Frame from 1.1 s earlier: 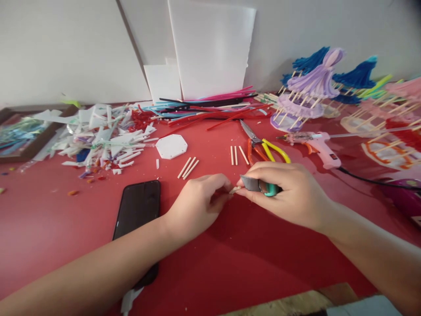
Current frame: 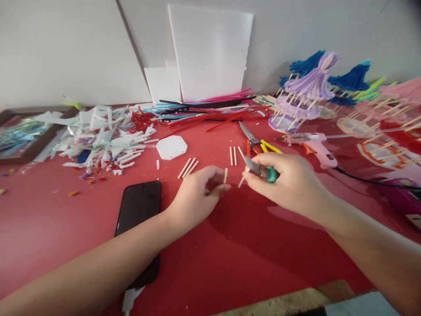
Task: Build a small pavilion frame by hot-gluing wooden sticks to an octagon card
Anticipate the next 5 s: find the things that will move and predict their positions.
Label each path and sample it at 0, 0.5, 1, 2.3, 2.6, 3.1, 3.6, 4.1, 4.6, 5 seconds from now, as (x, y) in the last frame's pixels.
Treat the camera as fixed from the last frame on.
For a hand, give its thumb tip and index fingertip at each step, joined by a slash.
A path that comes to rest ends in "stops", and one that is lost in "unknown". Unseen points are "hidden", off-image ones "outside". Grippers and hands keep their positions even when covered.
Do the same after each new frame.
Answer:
utility knife with teal and black handle: (268, 174) (258, 165) (252, 181) (251, 199) (254, 201) (257, 199) (266, 164) (253, 176) (258, 183) (278, 190)
short wooden stick: (243, 179) (242, 164) (240, 160) stops
short wooden stick: (226, 176) (224, 170) (222, 173) (234, 192) (235, 195) (234, 194) (227, 182) (209, 170) (229, 189) (231, 184)
left hand: (226, 186)/(228, 184) (221, 174)/(226, 178) (226, 179)/(226, 187) (232, 189)/(230, 204) (234, 190)/(231, 207) (238, 188)/(232, 205) (225, 178)/(229, 187) (209, 162)/(207, 163) (232, 189)/(228, 187) (221, 174)/(216, 175)
right hand: (248, 174)/(256, 179) (250, 166)/(250, 162) (240, 186)/(244, 191) (236, 206)/(255, 210) (237, 209)/(255, 209) (240, 210)/(256, 211) (250, 168)/(251, 166) (252, 183)/(246, 172) (247, 186)/(244, 181) (235, 192)/(229, 187)

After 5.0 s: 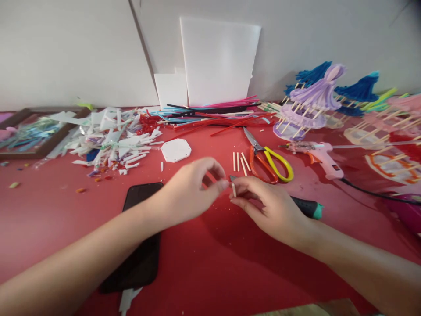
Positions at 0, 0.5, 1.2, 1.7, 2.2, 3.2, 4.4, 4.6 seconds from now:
short wooden stick: (193, 170) (194, 169) (228, 184) (228, 189) (228, 197) (224, 191) stops
left hand: (224, 179)/(219, 180) (197, 170)/(193, 173) (220, 186)/(224, 190) (216, 197)/(226, 190) (217, 200)/(230, 191) (220, 198)/(225, 191) (226, 197)/(225, 195) (225, 197)/(225, 194)
right hand: (237, 198)/(231, 192) (234, 200)/(228, 201) (232, 192)/(230, 190) (232, 193)/(231, 192) (231, 199)/(231, 199) (245, 198)/(231, 193) (253, 211)/(237, 212) (257, 200)/(241, 198)

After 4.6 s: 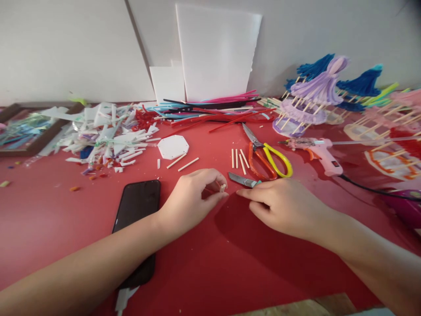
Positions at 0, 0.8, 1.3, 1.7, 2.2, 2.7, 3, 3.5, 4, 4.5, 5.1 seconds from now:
utility knife with teal and black handle: (274, 192) (265, 190) (263, 179) (264, 212) (261, 178) (262, 180) (256, 194) (253, 199) (254, 200) (254, 202) (259, 209)
short wooden stick: (224, 187) (225, 188) (226, 187) (235, 197) (232, 157) (231, 154) stops
short wooden stick: (222, 189) (223, 189) (224, 187) (231, 197) (224, 176) (224, 177) (228, 181) (233, 187) (233, 188) (234, 191) (236, 200)
left hand: (222, 194)/(223, 192) (227, 196)/(222, 195) (227, 193)/(225, 192) (234, 198)/(239, 201) (225, 182)/(226, 173) (224, 181)/(226, 183) (225, 184)/(230, 187) (217, 193)/(232, 193) (215, 194)/(233, 193) (217, 194)/(232, 195) (231, 198)/(236, 207)
right hand: (255, 197)/(239, 196) (254, 191)/(253, 184) (255, 179)/(258, 177) (252, 203)/(239, 200) (254, 169)/(247, 171) (246, 181)/(245, 174) (241, 199)/(238, 194) (240, 203)/(241, 200) (239, 203)/(240, 202) (240, 206)/(244, 206) (243, 215)/(252, 218)

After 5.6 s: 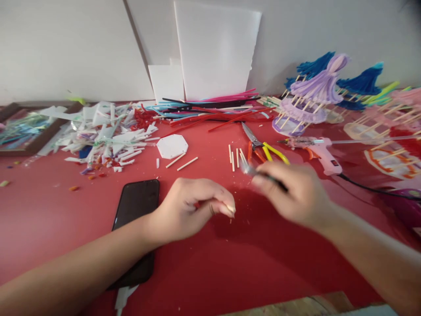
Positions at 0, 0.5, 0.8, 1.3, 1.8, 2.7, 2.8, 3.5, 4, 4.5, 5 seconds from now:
utility knife with teal and black handle: (268, 180) (255, 205) (255, 204) (256, 207) (258, 209) (272, 218) (272, 219) (269, 215) (261, 190) (263, 187) (272, 190)
short wooden stick: (230, 209) (231, 189) (233, 190) (234, 195) (234, 197) (235, 196) (236, 196) (238, 199) (225, 181) (227, 187) (221, 193)
left hand: (224, 202)/(234, 214) (223, 191)/(231, 194) (218, 192)/(234, 198) (223, 196)/(235, 201) (225, 194)/(235, 204) (232, 198)/(238, 202) (232, 198)/(237, 202) (233, 204)/(239, 207) (224, 183)/(228, 186) (228, 185)/(230, 184) (211, 165)/(212, 165)
right hand: (259, 178)/(261, 180) (240, 208)/(248, 212) (239, 208)/(248, 212) (240, 212)/(251, 218) (241, 214)/(252, 220) (247, 203)/(238, 198) (248, 201)/(239, 199) (250, 203)/(247, 208) (251, 188)/(254, 188) (240, 189)/(241, 184) (240, 195)/(237, 196)

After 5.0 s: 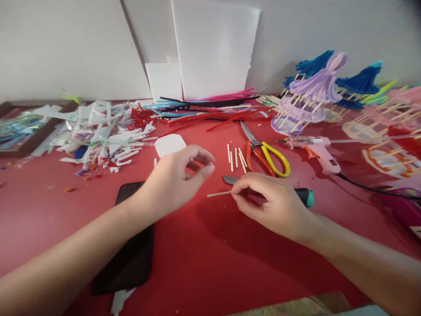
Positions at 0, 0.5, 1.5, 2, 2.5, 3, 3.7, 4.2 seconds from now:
utility knife with teal and black handle: (270, 190) (270, 190) (270, 190) (270, 190) (270, 190) (270, 190) (257, 176) (252, 199)
short wooden stick: (220, 194) (219, 206) (227, 189) (230, 192) (228, 190) (245, 159) (238, 159) (238, 159)
short wooden stick: (189, 168) (192, 170) (223, 191) (226, 192) (225, 191) (223, 184) (216, 168) (224, 182)
left hand: (209, 166)/(210, 166) (183, 168)/(191, 170) (221, 193)/(225, 183) (216, 194)/(227, 183) (219, 195)/(225, 185) (226, 189)/(224, 191) (214, 171)/(218, 179) (221, 188)/(231, 198)
right hand: (239, 196)/(235, 197) (233, 207)/(216, 200) (230, 194)/(227, 193) (230, 193)/(227, 192) (228, 194)/(226, 193) (246, 161)/(249, 141) (246, 179)/(250, 174) (236, 202)/(242, 203)

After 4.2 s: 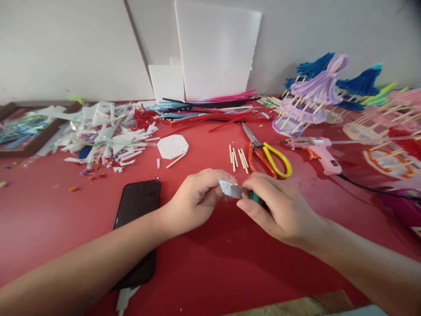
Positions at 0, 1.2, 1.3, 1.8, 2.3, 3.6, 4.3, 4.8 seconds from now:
utility knife with teal and black handle: (255, 197) (256, 205) (259, 203) (290, 164) (253, 204) (249, 198) (266, 190) (266, 190)
short wooden stick: (227, 182) (233, 194) (232, 192) (226, 188) (228, 186) (224, 184) (223, 185) (239, 185)
short wooden stick: (176, 161) (176, 161) (176, 161) (176, 161) (176, 161) hidden (184, 163) (218, 179)
left hand: (225, 187)/(234, 197) (216, 200)/(232, 207) (213, 198)/(230, 207) (221, 190)/(224, 206) (225, 189)/(229, 197) (179, 162)/(179, 161) (176, 165)/(183, 168) (218, 188)/(226, 188)
right hand: (240, 201)/(245, 202) (240, 209)/(255, 214) (241, 207)/(256, 212) (273, 159)/(279, 176) (237, 207)/(246, 212) (241, 196)/(247, 199) (234, 196)/(228, 198) (241, 189)/(234, 192)

